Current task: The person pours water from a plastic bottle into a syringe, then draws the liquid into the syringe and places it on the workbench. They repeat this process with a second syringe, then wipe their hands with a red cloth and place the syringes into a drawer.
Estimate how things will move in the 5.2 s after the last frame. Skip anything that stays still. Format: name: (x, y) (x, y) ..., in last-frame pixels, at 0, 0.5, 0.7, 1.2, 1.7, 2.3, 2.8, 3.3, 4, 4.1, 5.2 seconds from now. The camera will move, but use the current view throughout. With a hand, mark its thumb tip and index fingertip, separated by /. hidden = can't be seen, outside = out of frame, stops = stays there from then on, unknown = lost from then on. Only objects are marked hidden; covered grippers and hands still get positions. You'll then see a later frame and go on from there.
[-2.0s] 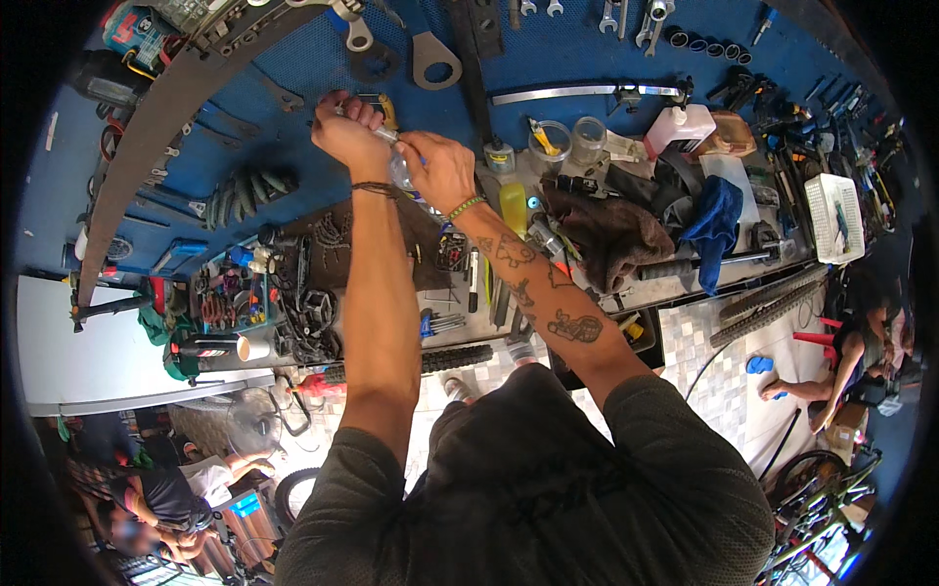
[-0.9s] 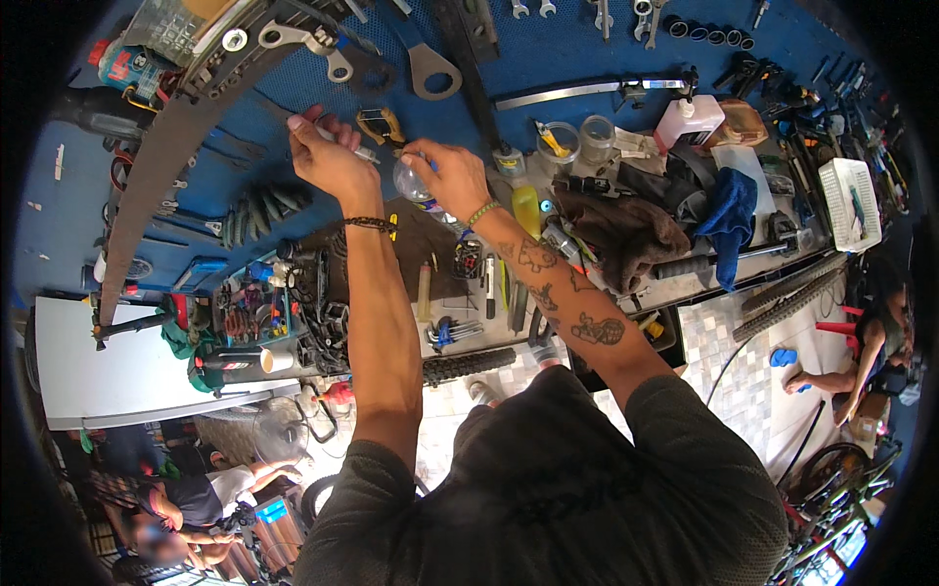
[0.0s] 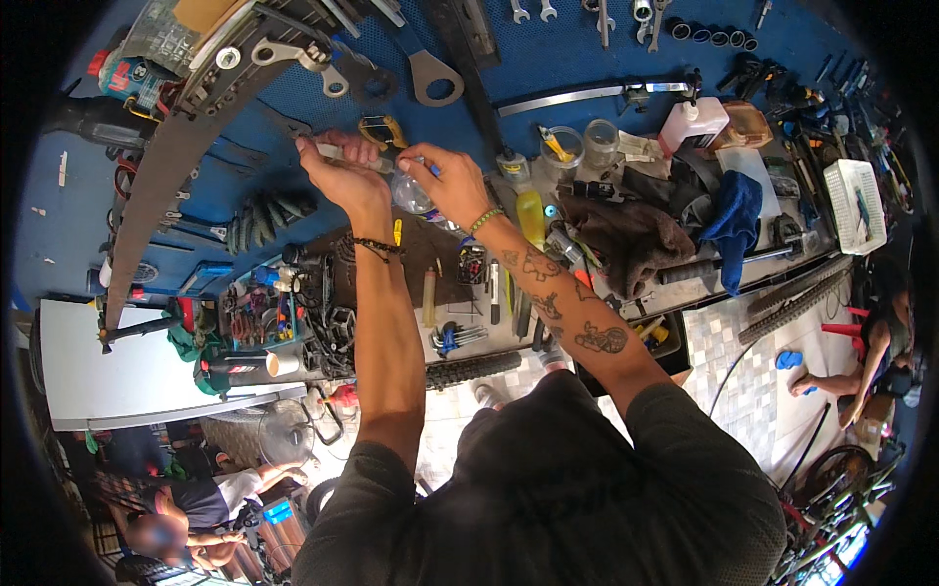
small translucent syringe: (349, 157) (368, 157) (369, 158) (369, 157) (327, 275) (399, 373) (384, 339) (400, 335) (444, 296) (460, 304) (432, 283)
blue bottle cap: (434, 170) (434, 164) (434, 165) (436, 156) (415, 213) hidden hidden hidden hidden hidden hidden
left hand: (295, 144)/(334, 142) (323, 140)/(338, 137) (333, 140)/(339, 135) (332, 141)/(338, 127) (290, 267)/(309, 244) (376, 360)/(394, 352) (366, 330)/(397, 334) (372, 322)/(422, 338) (404, 312)/(415, 313) (409, 312)/(415, 309) (437, 287)/(428, 277)
right hand: (402, 165)/(405, 160) (406, 157)/(409, 153) (407, 157)/(408, 152) (412, 146)/(415, 143) (394, 206)/(399, 203) (435, 253)/(451, 248) (456, 274)/(457, 260) (388, 326)/(395, 315) (341, 343)/(324, 308) (343, 383)/(315, 304) (449, 223)/(448, 225)

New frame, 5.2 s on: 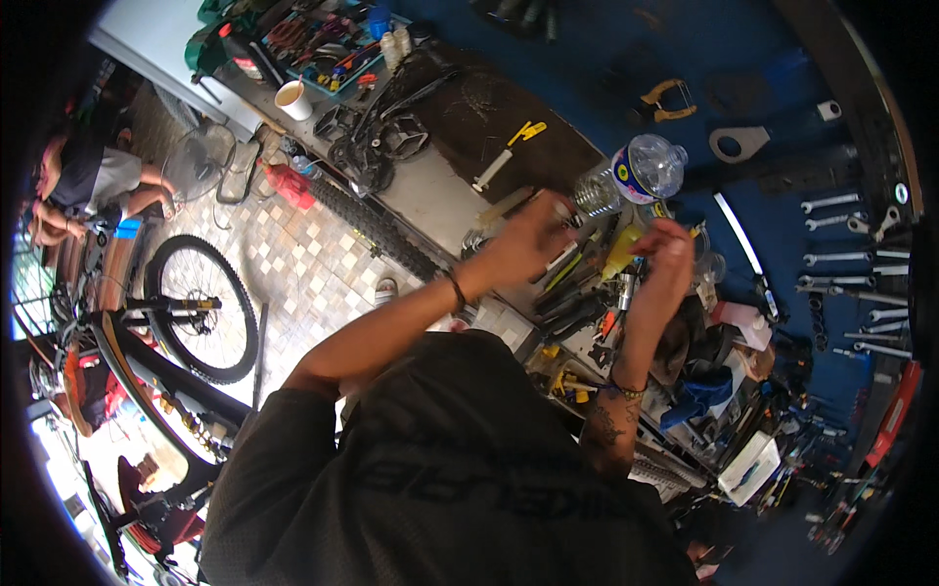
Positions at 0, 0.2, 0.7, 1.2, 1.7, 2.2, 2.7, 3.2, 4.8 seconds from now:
small translucent syringe: (563, 220) (499, 158) (517, 162) (514, 180) stops
large brownish syringe with red seal: (503, 207) (503, 207) (503, 207) (503, 207) (529, 202) (597, 100) (646, 106) (643, 99) (560, 171)
left hand: (574, 232)/(568, 213) (513, 160)/(509, 148) (514, 169)/(511, 156) (499, 216)/(500, 198) (521, 211)/(525, 198) (590, 72)/(596, 89) (668, 78)/(650, 73) (653, 48)/(670, 72) (514, 284)/(519, 285)
right hand: (678, 238)/(655, 224) (613, 271)/(605, 264) (601, 302)/(603, 294) (592, 302)/(596, 296) (595, 299)/(598, 294) (596, 258)/(602, 247) (653, 135)/(678, 123) (654, 128)/(679, 123) (582, 472)/(608, 494)

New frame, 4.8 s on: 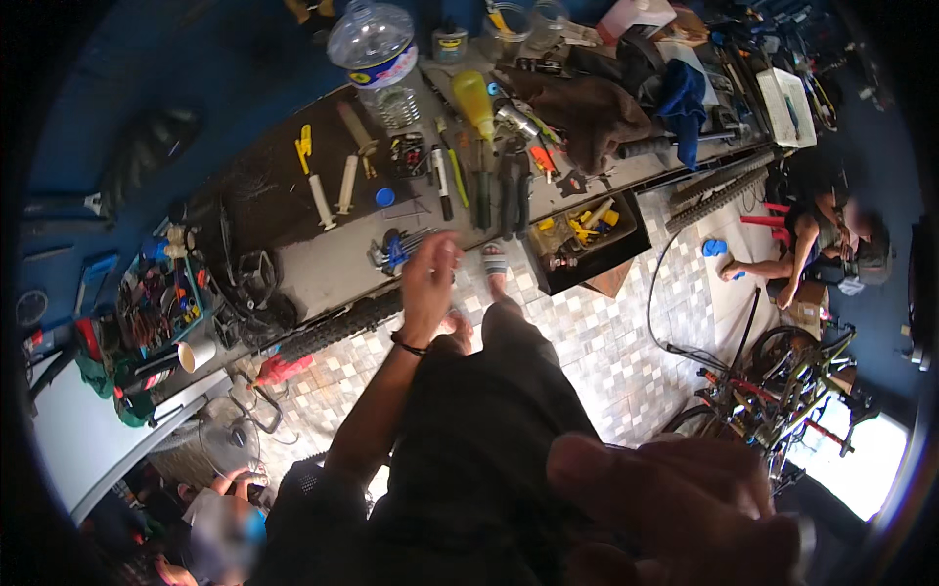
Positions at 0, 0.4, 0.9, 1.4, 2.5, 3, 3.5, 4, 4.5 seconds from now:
cream plastic syringe: (597, 214) (597, 214) (597, 214) hidden (323, 58) (288, 23) (297, 20) (306, 16) (306, 10)
left hand: (437, 235)/(442, 229) (430, 264)/(426, 265) (534, 278)/(532, 270) (560, 284)/(556, 278) (260, 81)/(302, 49) (229, 18)/(270, 8) (236, 4)/(267, 1) (261, 1)/(286, 5) outside
right hand: (603, 416)/(661, 412) (444, 395)/(430, 359) (591, 272)/(594, 254) (582, 216)/(578, 210) (542, 200)/(517, 194) (601, 216)/(585, 213) (607, 203)/(594, 200) (478, 142)/(475, 122) (313, 26)/(332, 13)

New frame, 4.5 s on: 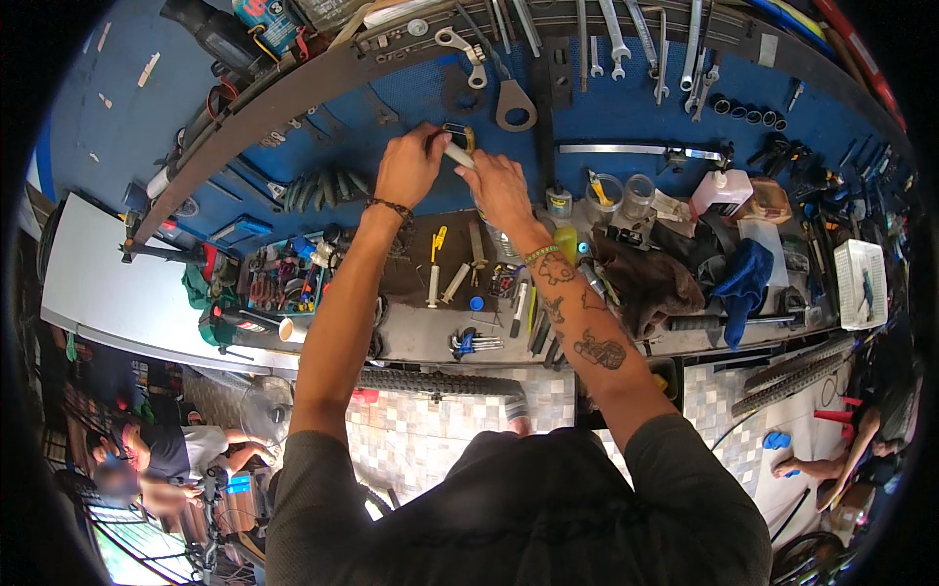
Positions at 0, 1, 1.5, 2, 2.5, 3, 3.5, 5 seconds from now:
cream plastic syringe: (458, 154) (451, 145) (467, 153) (464, 146) (451, 137) (458, 158) (434, 283) (424, 292)
left hand: (445, 135)/(440, 134) (425, 110)/(459, 138) (466, 137)/(447, 134) (450, 119)/(439, 124) (423, 105)/(428, 122) (431, 137)/(448, 141) (435, 295)/(434, 284) (508, 477)/(507, 482)
right hand: (457, 171)/(474, 163) (463, 173)/(479, 165) (462, 170)/(481, 167) (463, 168)/(484, 167) (464, 169)/(484, 164) (459, 177)/(475, 167) (545, 214)/(552, 202) (631, 388)/(642, 375)

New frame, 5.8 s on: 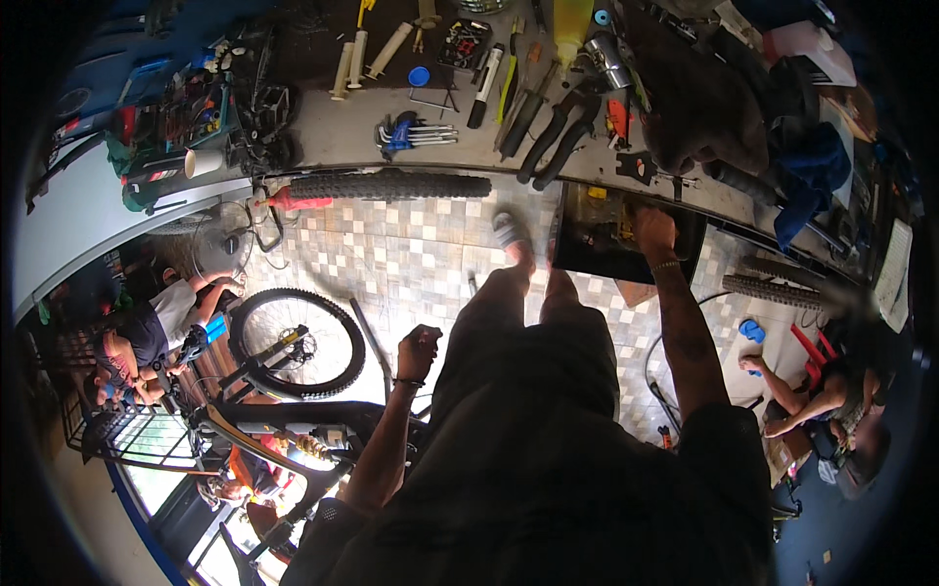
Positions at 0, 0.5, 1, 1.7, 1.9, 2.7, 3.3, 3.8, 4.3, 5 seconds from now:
red cloth: hidden hidden hidden hidden hidden (288, 562) (288, 562) (299, 548) outside (327, 519)
small brass fitting: hidden (640, 238) (686, 236) hidden hidden hidden hidden hidden hidden hidden
left hand: (433, 333)/(439, 334) (477, 252)/(478, 257) (544, 240)/(546, 244) (446, 302)/(454, 303) (437, 318)/(445, 318) (453, 334)/(462, 332) (293, 542)/(290, 537) (275, 561)/(290, 564) (299, 539)/(293, 523) (314, 459)/(304, 461)
right hand: (637, 216)/(641, 214) (647, 248)/(647, 229) (702, 240)/(691, 219) (642, 229)/(646, 227) (628, 214)/(640, 213) (654, 221)/(659, 225) (628, 216)/(631, 213) (586, 232)/(584, 227) (305, 443)/(294, 439) (249, 483)/(245, 475)

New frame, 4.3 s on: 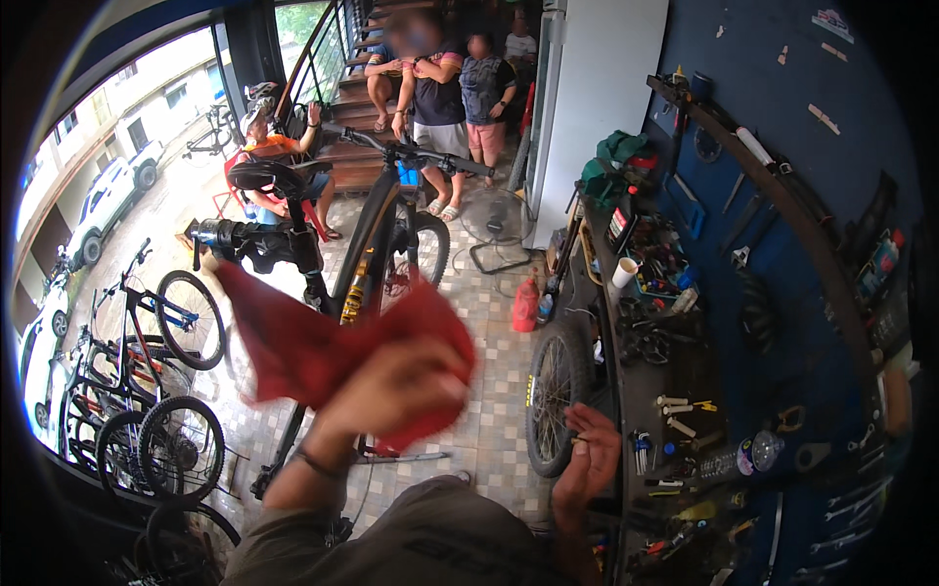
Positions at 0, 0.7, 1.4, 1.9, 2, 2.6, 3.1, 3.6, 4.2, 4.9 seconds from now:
red cloth: (352, 352) (514, 444) (565, 446) (576, 447) (578, 447) (583, 461) (570, 460) (558, 453) (567, 448) (568, 469)
small brass fitting: hidden hidden hidden (602, 443) (609, 447) (613, 464) hidden hidden hidden hidden
left hand: (457, 389)/(458, 377) (556, 437)/(551, 426) (583, 479)/(596, 458) (596, 471)/(609, 445) (599, 470)/(611, 444) (601, 491)/(618, 460) (586, 476)/(603, 458) (569, 476)/(585, 451) (572, 480)/(591, 451) (565, 483)/(585, 458)
right hand: (581, 439)/(583, 430) (593, 405)/(593, 400) (601, 454)/(608, 439) (612, 462)/(630, 447) (609, 456)/(621, 446) (609, 469)/(620, 463) (598, 480)/(607, 474) (595, 471)/(595, 463) (600, 461)/(606, 452) (587, 480)/(594, 471)

